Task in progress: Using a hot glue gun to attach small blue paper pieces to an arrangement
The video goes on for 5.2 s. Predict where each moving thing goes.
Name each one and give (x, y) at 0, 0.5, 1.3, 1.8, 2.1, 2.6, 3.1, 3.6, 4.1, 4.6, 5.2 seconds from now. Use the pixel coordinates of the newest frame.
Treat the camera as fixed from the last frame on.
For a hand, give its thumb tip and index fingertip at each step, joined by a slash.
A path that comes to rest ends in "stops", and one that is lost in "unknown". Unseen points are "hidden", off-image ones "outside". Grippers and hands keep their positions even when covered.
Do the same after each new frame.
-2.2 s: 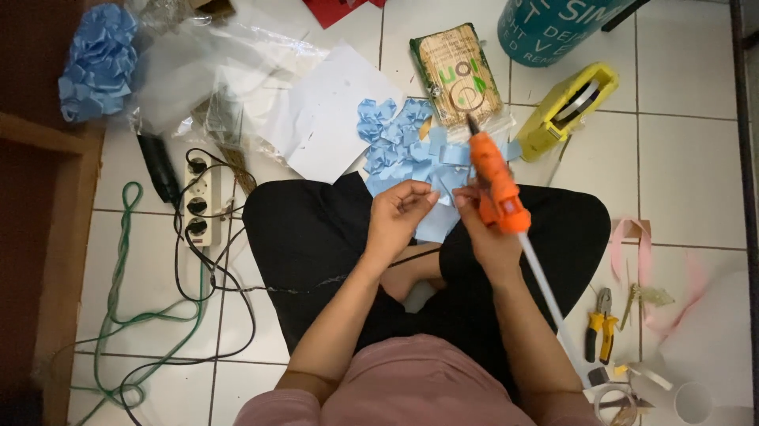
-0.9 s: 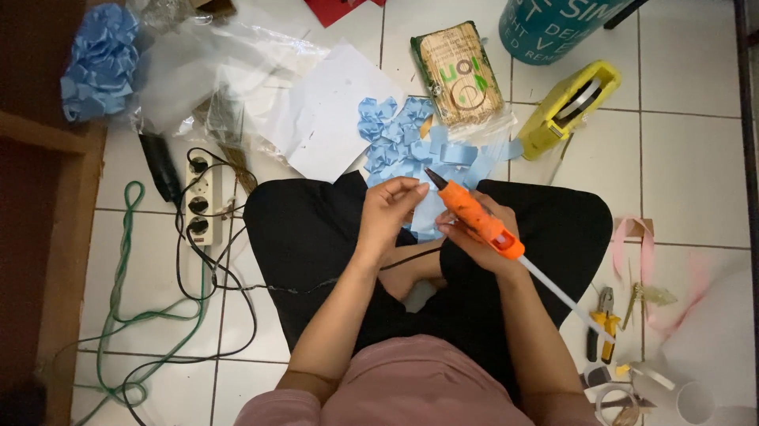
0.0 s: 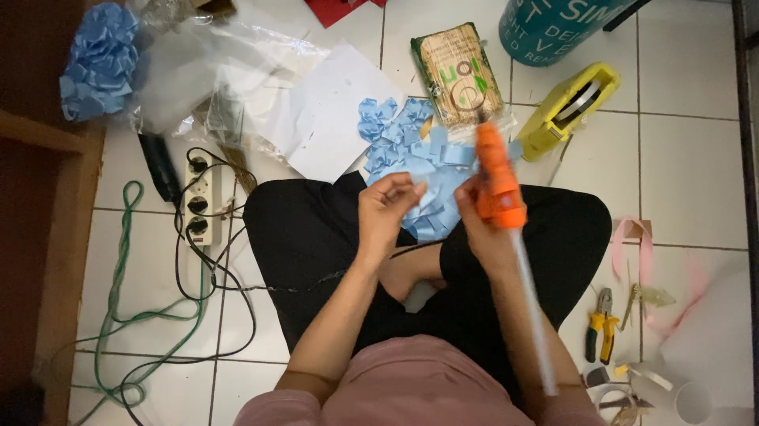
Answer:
orange hot glue gun: (498, 174) (488, 160) (504, 163) (473, 177) (491, 166) (481, 203) (469, 213) (470, 219) (480, 209) (518, 166) (484, 218)
small light blue ribbon piece: (422, 189) (436, 197) (447, 193) (444, 208) (449, 203) (411, 175) (407, 171) (402, 166) (409, 176) (448, 219) (442, 222)
left hand: (421, 186)/(419, 178) (435, 188)/(430, 182) (433, 199)/(436, 203) (441, 212)/(441, 209) (442, 220)/(439, 213) (406, 175)/(408, 175) (405, 172)/(409, 175) (395, 166)/(401, 167) (399, 170)/(404, 169) (444, 205)/(447, 205) (439, 203)/(444, 206)
right hand: (456, 186)/(471, 157) (446, 190)/(465, 176) (463, 194)/(478, 180) (447, 217)/(457, 189) (452, 208)/(470, 185) (473, 222)/(471, 208) (459, 228)/(466, 227) (460, 235)/(468, 230) (467, 229)/(473, 234) (465, 193)/(484, 171) (458, 214)/(471, 203)

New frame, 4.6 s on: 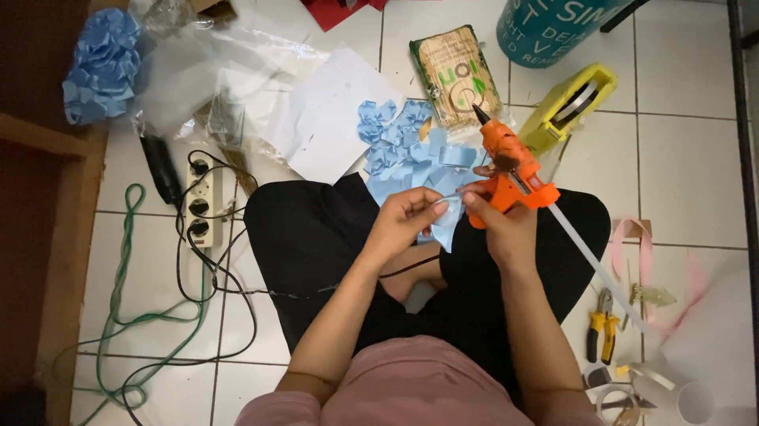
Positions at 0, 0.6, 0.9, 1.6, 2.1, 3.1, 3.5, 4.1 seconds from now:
orange hot glue gun: (515, 167) (483, 219) (480, 216) (490, 169) (484, 173) (479, 202) (485, 176) (490, 168)
small light blue ribbon piece: (447, 220) (441, 224) (441, 222) (440, 207) (441, 212) (434, 201) stops
left hand: (443, 207)/(446, 206) (438, 205)/(443, 208) (441, 209)/(445, 208) (439, 207)/(445, 208) (437, 215)/(443, 214) (431, 199)/(433, 191) (434, 201)/(436, 194) (428, 191)/(429, 193)
right hand: (463, 194)/(482, 173) (456, 216)/(469, 205) (456, 217)/(466, 200) (451, 207)/(461, 191) (451, 213)/(461, 193) (439, 218)/(459, 209) (442, 220)/(460, 201) (448, 204)/(466, 183)

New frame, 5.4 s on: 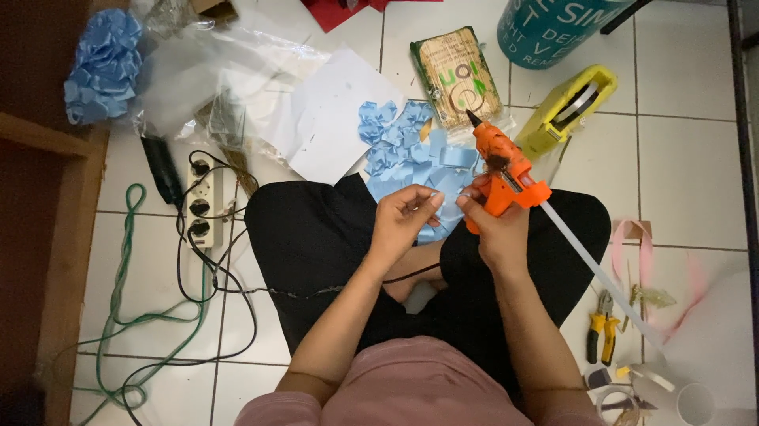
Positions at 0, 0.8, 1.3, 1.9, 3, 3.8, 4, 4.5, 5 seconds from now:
orange hot glue gun: (509, 167) (508, 168) (483, 166) (464, 164) (461, 165) (502, 164) (512, 165) (472, 223) (472, 222)
small light blue ribbon piece: (448, 206) (449, 205) (379, 151) hidden hidden hidden hidden hidden hidden
small light blue ribbon piece: hidden hidden hidden hidden (405, 167) (450, 205) (452, 201) (423, 188) (426, 192)
left hand: (440, 198)/(441, 200) (440, 200)/(439, 202) (375, 145)/(375, 145) (384, 160)/(379, 151) (392, 162)/(399, 160) (434, 196)/(432, 164) (437, 200)/(439, 197) (409, 184)/(410, 181) (413, 187)/(416, 183)
right hand: (460, 197)/(480, 184) (462, 194)/(479, 184) (479, 174)/(462, 182) (457, 170)/(450, 178) (452, 172)/(451, 183) (455, 186)/(475, 173) (470, 186)/(493, 177) (456, 246)/(463, 239) (457, 238)/(469, 242)

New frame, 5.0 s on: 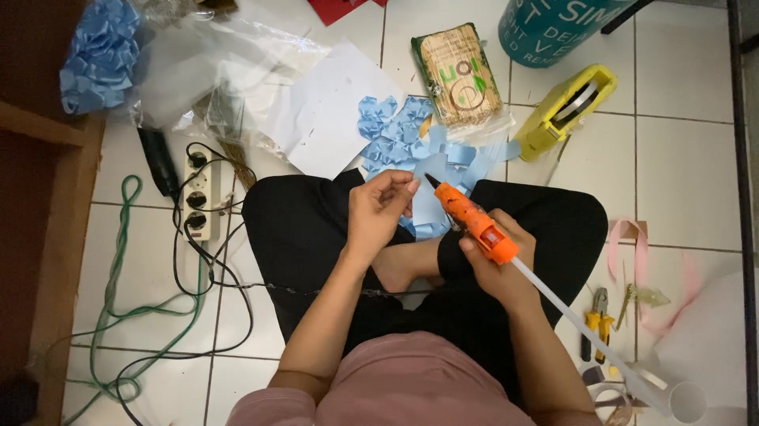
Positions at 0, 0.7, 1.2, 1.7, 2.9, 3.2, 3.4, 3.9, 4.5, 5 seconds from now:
orange hot glue gun: (474, 221) (469, 233) (468, 233) (477, 227) (469, 235) (469, 232) (490, 227) (519, 169) (518, 176) (484, 200)
small light blue ribbon piece: (428, 191) (420, 184) (420, 185) (422, 187) (420, 184) (419, 184) (418, 184) (449, 213) stops
left hand: (415, 185)/(418, 181) (405, 176)/(408, 175) (404, 176)/(408, 175) (406, 179)/(409, 178) (404, 177)/(408, 176) (401, 175)/(406, 177) (401, 176)/(405, 177) (434, 204)/(436, 197) (440, 201)/(443, 201) (437, 197)/(441, 197)
right hand: (459, 237)/(472, 242) (456, 250)/(469, 254) (454, 248)/(469, 256) (459, 244)/(471, 242) (456, 251)/(471, 255) (456, 253)/(468, 252) (472, 252)/(475, 243) (467, 193)/(492, 173) (465, 192)/(492, 173) (452, 196)/(471, 204)

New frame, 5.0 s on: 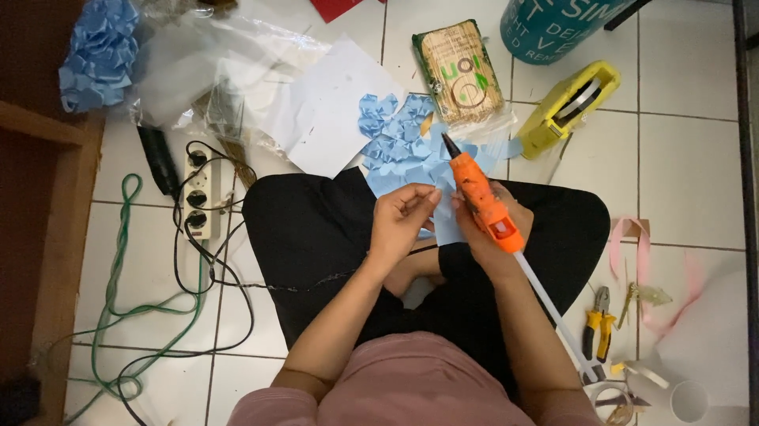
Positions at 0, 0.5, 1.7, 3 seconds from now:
orange hot glue gun: (484, 200) (473, 195) (485, 170) (457, 197)
small light blue ribbon piece: (448, 214) (449, 214) (447, 218) (429, 206)
right hand: (451, 196)/(471, 203) (454, 198)/(467, 205) (449, 202)/(459, 190) (435, 203)/(451, 198)

